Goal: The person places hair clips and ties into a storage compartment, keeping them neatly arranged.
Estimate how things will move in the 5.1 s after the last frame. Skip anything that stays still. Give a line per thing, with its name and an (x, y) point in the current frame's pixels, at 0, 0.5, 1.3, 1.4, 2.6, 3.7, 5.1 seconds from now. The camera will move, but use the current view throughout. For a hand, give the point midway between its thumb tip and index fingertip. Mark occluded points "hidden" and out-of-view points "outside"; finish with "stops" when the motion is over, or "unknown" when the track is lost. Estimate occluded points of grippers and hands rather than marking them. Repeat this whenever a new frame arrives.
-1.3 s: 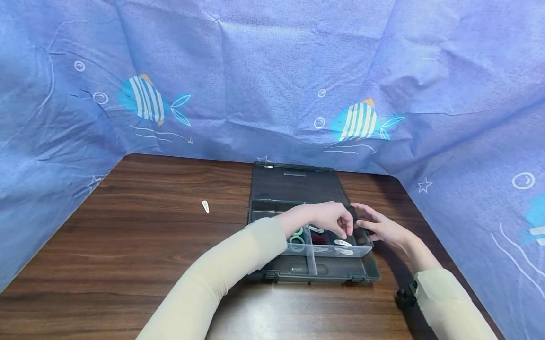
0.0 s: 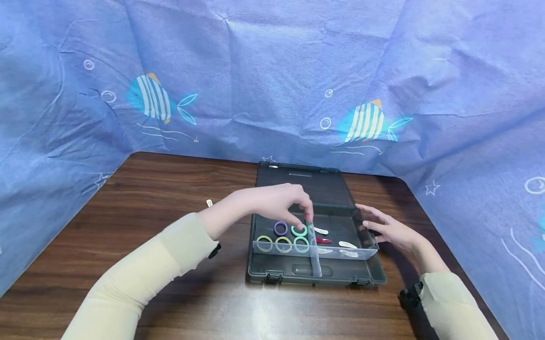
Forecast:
white hair clip: (209, 203) (209, 203) (209, 203) (209, 203) (210, 205) (213, 206) (231, 201)
left hand: (306, 228) (277, 215) (230, 197) (226, 196) (208, 203) (209, 206) (223, 200)

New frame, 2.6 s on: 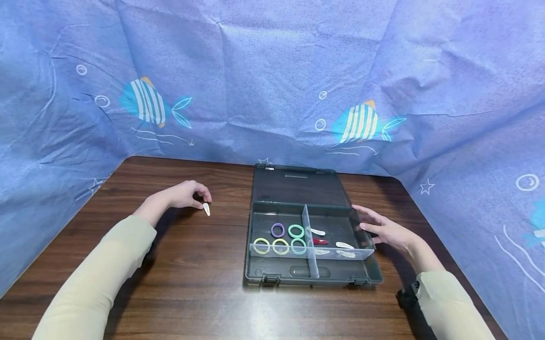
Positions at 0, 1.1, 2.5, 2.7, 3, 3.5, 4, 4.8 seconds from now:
white hair clip: (206, 209) (210, 209) (227, 204) (232, 201) (240, 197) (258, 191) (276, 186) (314, 187)
left hand: (204, 206) (205, 210) (219, 203) (224, 202) (235, 199) (254, 192) (274, 186) (313, 187)

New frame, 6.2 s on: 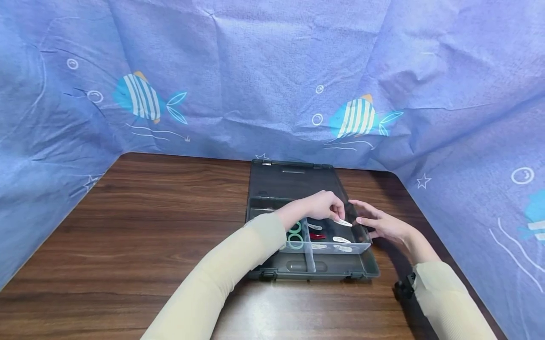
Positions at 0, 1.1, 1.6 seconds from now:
white hair clip: (343, 223) (338, 232) (338, 233)

